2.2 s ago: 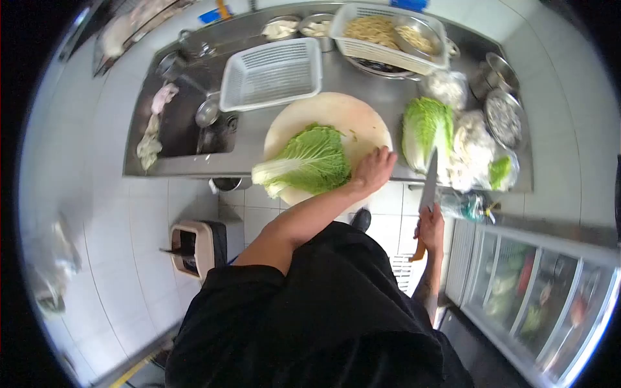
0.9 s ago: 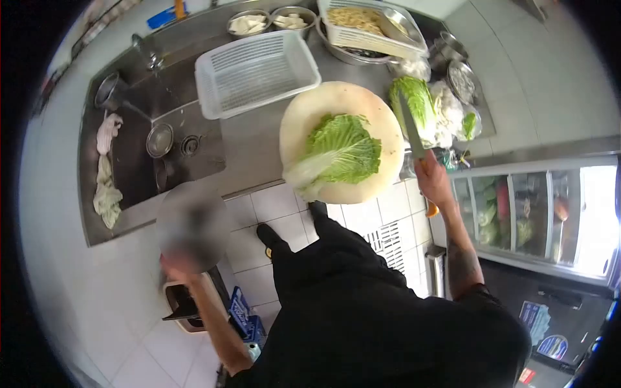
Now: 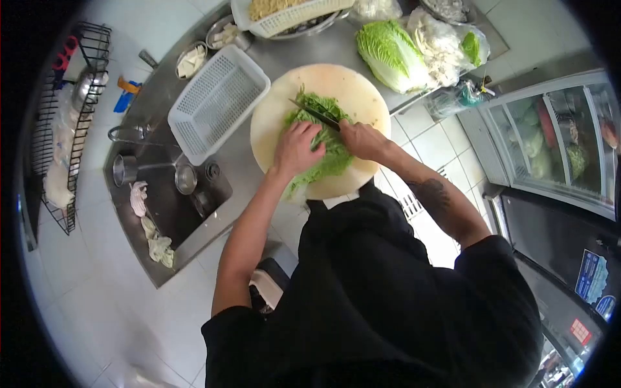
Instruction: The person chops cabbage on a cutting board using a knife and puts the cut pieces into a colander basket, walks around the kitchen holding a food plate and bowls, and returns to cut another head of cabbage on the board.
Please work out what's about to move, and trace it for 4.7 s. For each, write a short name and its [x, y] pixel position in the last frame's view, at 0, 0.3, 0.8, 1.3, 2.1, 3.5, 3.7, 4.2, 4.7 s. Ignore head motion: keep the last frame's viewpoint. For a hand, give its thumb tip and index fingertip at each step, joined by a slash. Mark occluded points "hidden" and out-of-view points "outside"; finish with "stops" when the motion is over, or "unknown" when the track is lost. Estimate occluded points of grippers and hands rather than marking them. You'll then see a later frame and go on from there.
orange-handled kitchen knife: [332, 122] [341, 115] [325, 143] [344, 119] [319, 151] [315, 150] [318, 145] [317, 150] [313, 168]
bunch of napa cabbage leaves: [316, 144] [318, 150] [314, 148] [315, 154] [308, 138] [318, 125] [323, 125] stops
left hand: [321, 144]/[319, 129] [315, 150]/[310, 134] [316, 151]/[313, 137] [313, 153]/[307, 140] [308, 163]/[305, 149] [298, 182]/[288, 163] [302, 195]/[284, 162] [300, 187]/[285, 148] [291, 167]/[290, 159]
right hand: [347, 133]/[349, 127] [355, 130]/[358, 124] [339, 154]/[339, 147] [357, 133]/[361, 128] [332, 161]/[335, 158] [329, 161]/[330, 155] [333, 158]/[336, 154] [334, 166]/[339, 162] [330, 181]/[333, 176]

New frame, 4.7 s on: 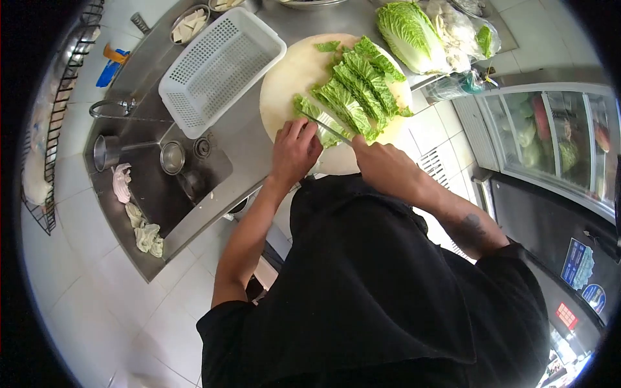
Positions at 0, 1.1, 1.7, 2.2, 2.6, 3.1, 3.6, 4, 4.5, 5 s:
orange-handled kitchen knife: [346, 141] [324, 144] [328, 154] [325, 166] [320, 148] [339, 54] [317, 36] [324, 42] hidden hidden
white cabbage stem end: hidden hidden hidden hidden [298, 154] [291, 153] [291, 145] [279, 178] [271, 310] [266, 324]
left hand: [314, 140]/[314, 130] [307, 146]/[307, 137] [295, 162]/[291, 150] [301, 156]/[297, 147] [298, 156]/[293, 144] [306, 156]/[283, 151] [307, 138]/[283, 127] [297, 155]/[275, 152] [275, 303]/[268, 305] unknown
right hand: [366, 156]/[368, 151] [341, 165]/[342, 159] [342, 173]/[346, 168] [334, 184]/[335, 179] [320, 158]/[327, 154] [360, 54]/[350, 40] [340, 38]/[327, 33] [370, 35]/[367, 26] [310, 86]/[309, 75] unknown

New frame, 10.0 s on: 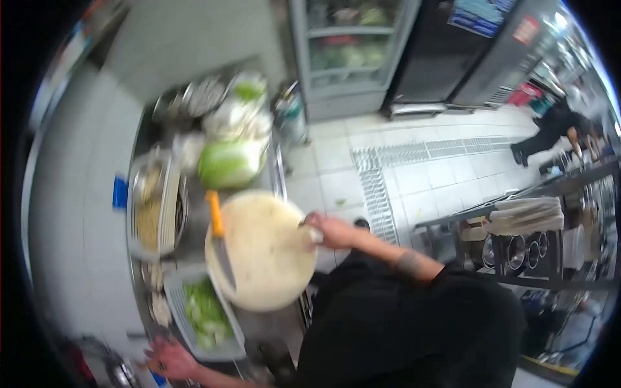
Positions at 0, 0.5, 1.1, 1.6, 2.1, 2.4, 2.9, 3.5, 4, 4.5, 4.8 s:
off-white hand towel: [525, 215] [525, 215] [525, 210] [498, 206] hidden hidden hidden hidden hidden hidden hidden
left hand: [155, 349]/[152, 332] [350, 157]/[345, 147] [526, 144]/[529, 149] [498, 147]/[500, 160] [514, 107]/[512, 108] [502, 101]/[502, 102] [528, 114]/[525, 115] [536, 134]/[534, 134] [535, 131]/[534, 131] stops
right hand: [314, 241]/[304, 227] [437, 155]/[436, 152] [531, 195]/[535, 208] [467, 182]/[465, 195] [557, 138]/[556, 140] [573, 160]/[572, 163] [564, 232]/[561, 232] stops

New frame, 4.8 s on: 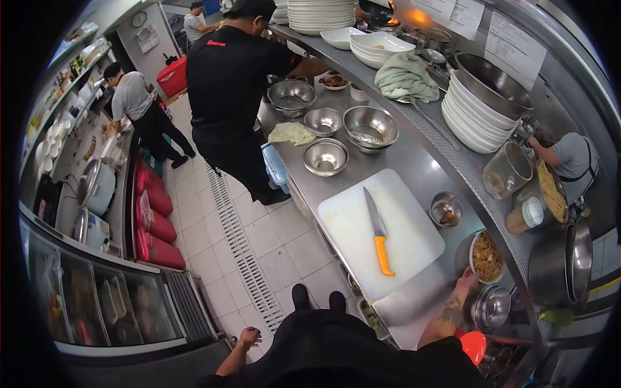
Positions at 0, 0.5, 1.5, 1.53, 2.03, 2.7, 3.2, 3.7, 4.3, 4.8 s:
white plate of fried noodles: [487, 257] [492, 254] [199, 217] [191, 215] [134, 181] [133, 144] [139, 133] [135, 134] [127, 140] hidden
left hand: [258, 331]/[260, 331] [258, 322]/[259, 323] [183, 294]/[186, 295] [181, 291]/[184, 291] [123, 203]/[130, 200] [111, 154]/[112, 154] [122, 173]/[122, 175] [174, 173]/[178, 174] [176, 169]/[180, 170] [175, 199]/[179, 199]
right hand: [480, 268]/[475, 268] [482, 271]/[479, 268] [224, 244]/[224, 244] [215, 239]/[215, 239] [150, 179]/[150, 181] [144, 141]/[144, 143] [147, 124]/[147, 126] [142, 128]/[143, 129] [134, 134]/[135, 136] [150, 170]/[151, 171]

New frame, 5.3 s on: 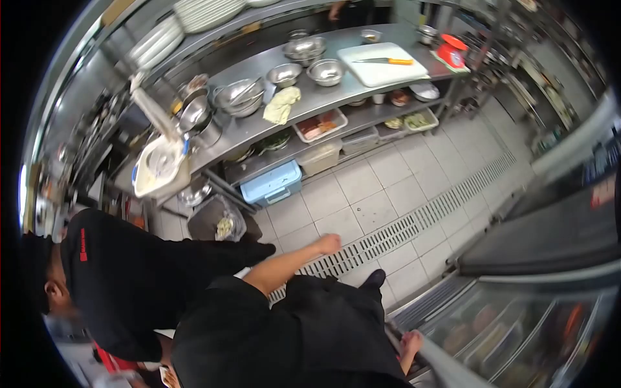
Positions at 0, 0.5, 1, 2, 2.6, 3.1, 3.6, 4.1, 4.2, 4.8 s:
small steel bowl with brown food: [371, 37] [371, 37] [371, 37] [371, 37] [371, 37] [371, 37] [371, 37] [371, 37] [371, 37] [200, 192]
left hand: [339, 248]/[337, 248] [310, 270]/[312, 272] [351, 295]/[354, 292] [341, 372]/[338, 375] outside [237, 364]/[233, 357] [277, 280]/[275, 274] [268, 226]/[269, 222] [261, 205]/[262, 202] [197, 211]/[197, 205]
right hand: [414, 330]/[411, 332] [407, 153]/[403, 152] [284, 114]/[279, 102] [288, 248]/[290, 248] [314, 267]/[315, 266] [398, 286]/[398, 286] [420, 268]/[419, 268] [398, 252]/[397, 255] [379, 227]/[379, 228] [282, 234]/[278, 233]

